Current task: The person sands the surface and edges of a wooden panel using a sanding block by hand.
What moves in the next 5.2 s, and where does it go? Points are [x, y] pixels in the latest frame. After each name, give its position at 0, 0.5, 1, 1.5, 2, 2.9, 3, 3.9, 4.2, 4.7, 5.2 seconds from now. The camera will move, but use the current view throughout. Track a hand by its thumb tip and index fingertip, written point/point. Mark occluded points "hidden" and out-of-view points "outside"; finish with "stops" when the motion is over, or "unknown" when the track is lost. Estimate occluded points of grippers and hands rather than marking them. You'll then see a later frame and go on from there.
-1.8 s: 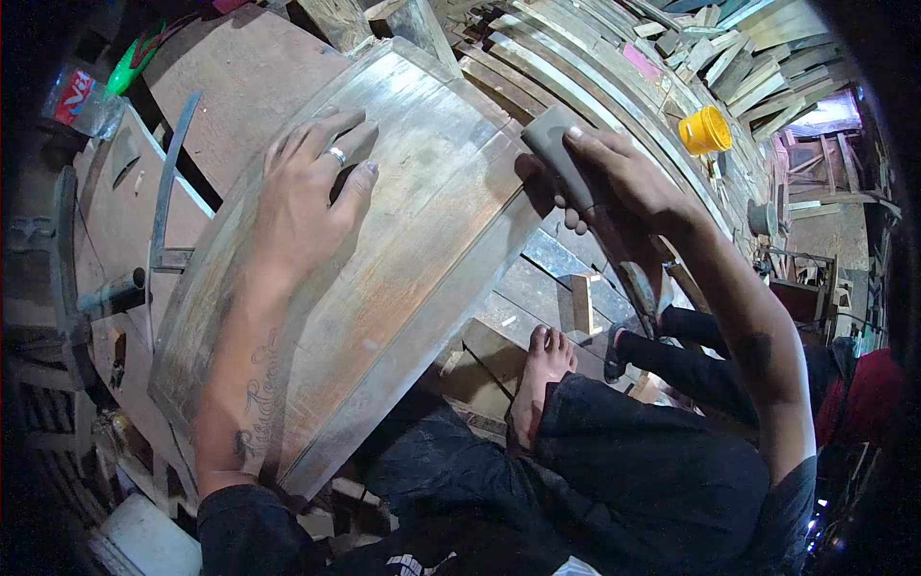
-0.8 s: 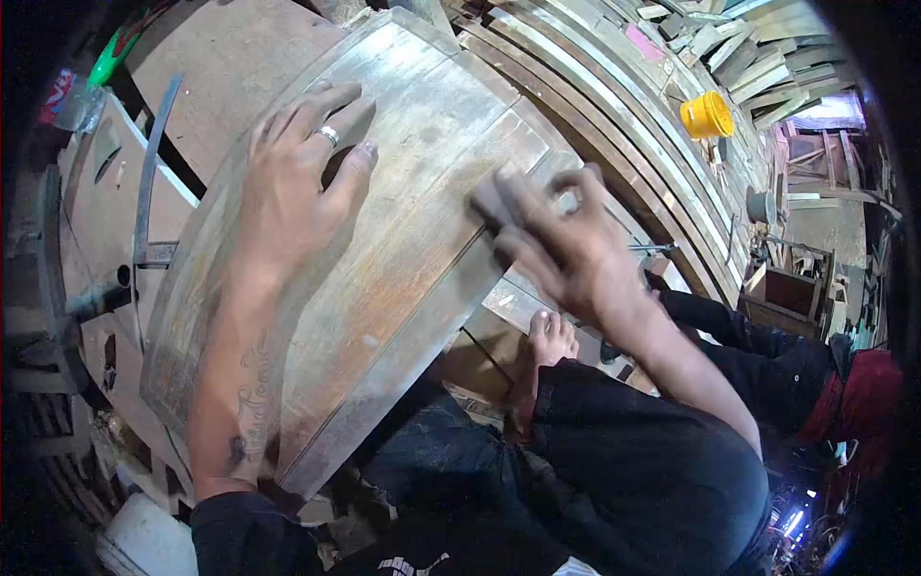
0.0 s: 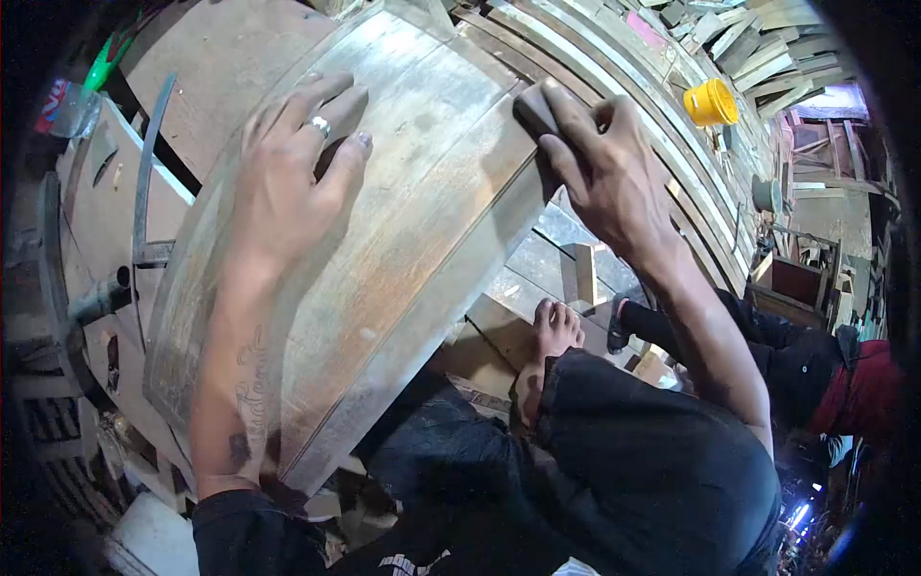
wooden sanding block with sandpaper: [578, 158] [507, 238] [542, 168] [514, 148] [449, 228] [665, 157] [662, 171] [629, 205] [623, 197] [611, 185] [616, 187]
large wooden panel: [360, 238] [360, 238] [359, 242] [342, 244] [343, 246] [359, 233] [363, 228] stops
right hand: [545, 154]/[545, 98] [479, 240]/[449, 192] [503, 169]/[498, 107] [481, 146]/[468, 89] [420, 225]/[388, 171] [635, 96]/[631, 78] [676, 102]/[640, 112] [598, 171]/[625, 100] [599, 168]/[601, 117] [591, 160]/[592, 108] [622, 143]/[586, 120]

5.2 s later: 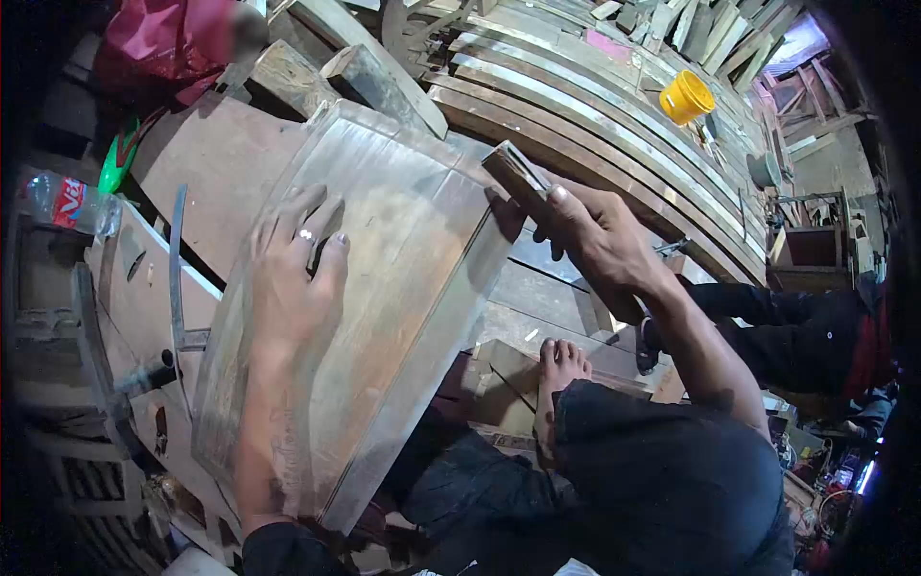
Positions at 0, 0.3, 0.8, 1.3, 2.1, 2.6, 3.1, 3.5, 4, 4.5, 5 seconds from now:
wooden sanding block with sandpaper: [561, 228] [583, 234] [602, 299] [557, 339] [546, 363] [542, 357] [547, 357] [548, 355] [561, 308] [515, 275] [450, 331]
large wooden panel: [360, 302] [361, 303] [352, 309] [305, 395] [308, 399] [323, 370] [330, 363] [336, 350] [326, 337] [317, 353] [314, 335]
left hand: [335, 240]/[332, 201] [335, 239]/[334, 198] [327, 229]/[327, 201] [462, 442]/[467, 418] [330, 453]/[288, 418] [388, 396]/[364, 346] [398, 374]/[369, 319] [415, 326]/[387, 264] [409, 285]/[375, 224] [281, 375]/[261, 338] [248, 483]/[222, 463]
right hand: [552, 187]/[524, 173] [582, 188]/[551, 213] [580, 257]/[564, 232] [570, 362]/[555, 326] [580, 390]/[559, 363] [579, 384]/[555, 343] [582, 382]/[558, 345] [576, 402]/[560, 335] [590, 379]/[568, 310] [549, 334]/[532, 252] [501, 344]/[457, 311]

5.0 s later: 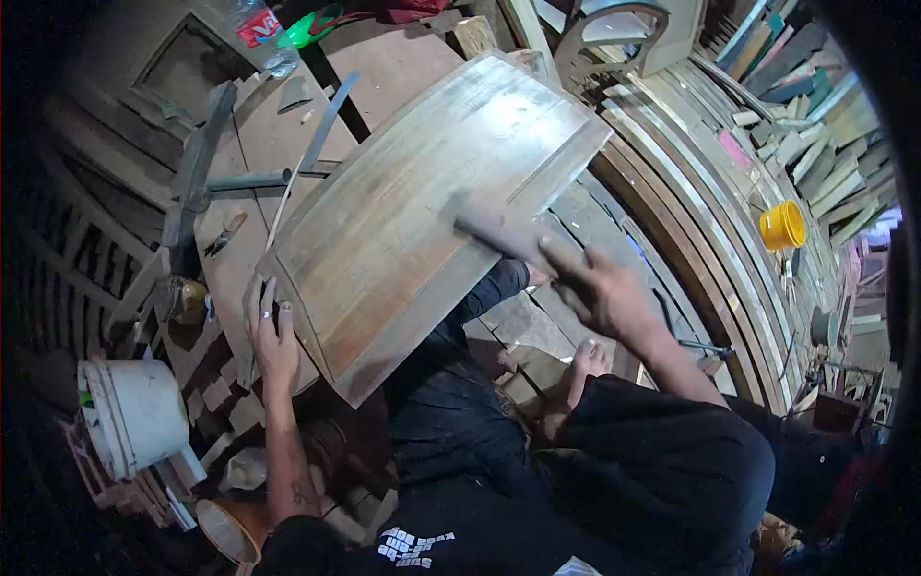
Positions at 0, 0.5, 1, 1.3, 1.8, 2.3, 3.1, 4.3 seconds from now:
wooden sanding block with sandpaper: [535, 256] [558, 211] [520, 251] [510, 264] [589, 190] [528, 243] [551, 214] [568, 186]
left hand: [281, 307]/[271, 278] [267, 306]/[258, 284] [265, 314]/[253, 299] [270, 306]/[258, 288] stops
right hand: [565, 288]/[550, 240] [564, 248]/[557, 201] [562, 289]/[537, 249] [545, 309]/[525, 263] [586, 239]/[591, 193] [571, 283]/[545, 241] [569, 252]/[559, 213] [589, 239]/[572, 199]

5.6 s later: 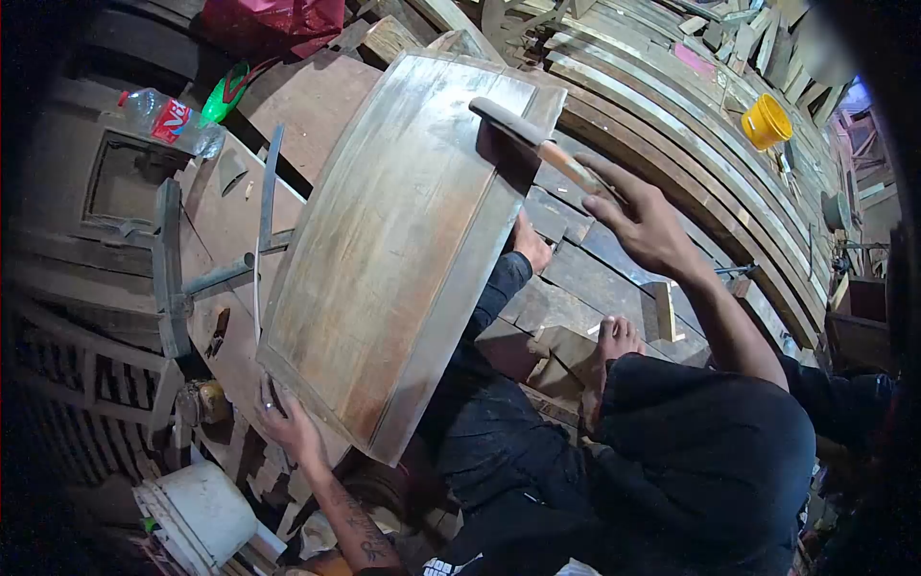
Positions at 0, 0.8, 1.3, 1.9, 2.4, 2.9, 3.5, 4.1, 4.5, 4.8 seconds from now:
wooden sanding block with sandpaper: [554, 154] [550, 163] [499, 259] [570, 126] [530, 231] [541, 212] [537, 208] [540, 206] [502, 265] [519, 218]
large wooden panel: [403, 245] [404, 247] [407, 249] [411, 257] [415, 259] [414, 258] stops
right hand: [586, 199]/[580, 149] [576, 206]/[582, 160] [574, 275]/[517, 246] [603, 303]/[601, 283] [589, 276]/[554, 241] [577, 235]/[573, 224] [573, 254]/[550, 210] [569, 262]/[547, 212] [558, 286]/[524, 252] [558, 263]/[535, 224]

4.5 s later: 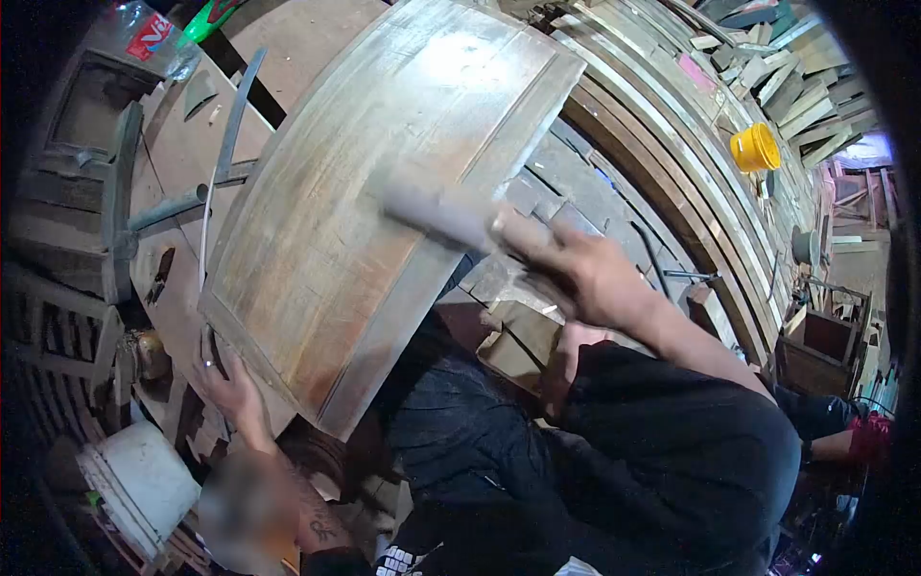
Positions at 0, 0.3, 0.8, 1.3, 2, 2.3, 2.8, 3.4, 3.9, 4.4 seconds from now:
wooden sanding block with sandpaper: [489, 228] [517, 180] [464, 271] [549, 168] [580, 145] [536, 175] [552, 128] [507, 177] [502, 122] [390, 290]
right hand: [546, 259]/[517, 217] [551, 234]/[534, 189] [535, 292]/[495, 252] [573, 236]/[553, 183] [574, 220]/[571, 160] [565, 233]/[549, 185] [569, 204]/[553, 139] [560, 236]/[527, 200] [536, 189]/[499, 149] [478, 273]/[408, 267]

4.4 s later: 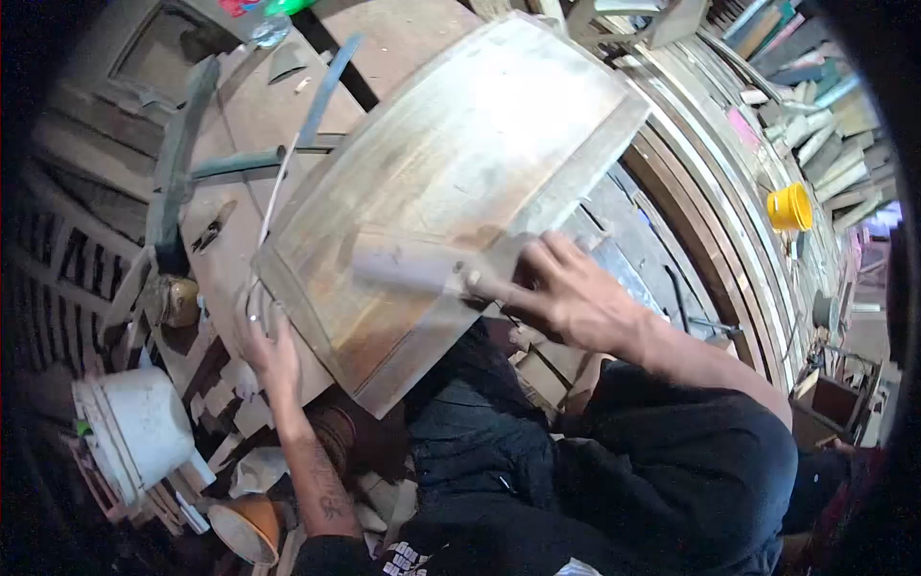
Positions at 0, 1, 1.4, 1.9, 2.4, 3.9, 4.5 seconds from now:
wooden sanding block with sandpaper: [460, 276] [660, 140] [597, 160] [618, 141] [643, 146] [627, 229] [665, 173]
large wooden panel: [446, 209] [440, 192] [443, 190] [441, 187] [436, 189] stops
right hand: [542, 275]/[484, 257] [652, 193]/[644, 154] [616, 218]/[598, 182] [633, 197]/[616, 159] [644, 204]/[632, 169] [649, 282]/[643, 248] [653, 242]/[652, 206]

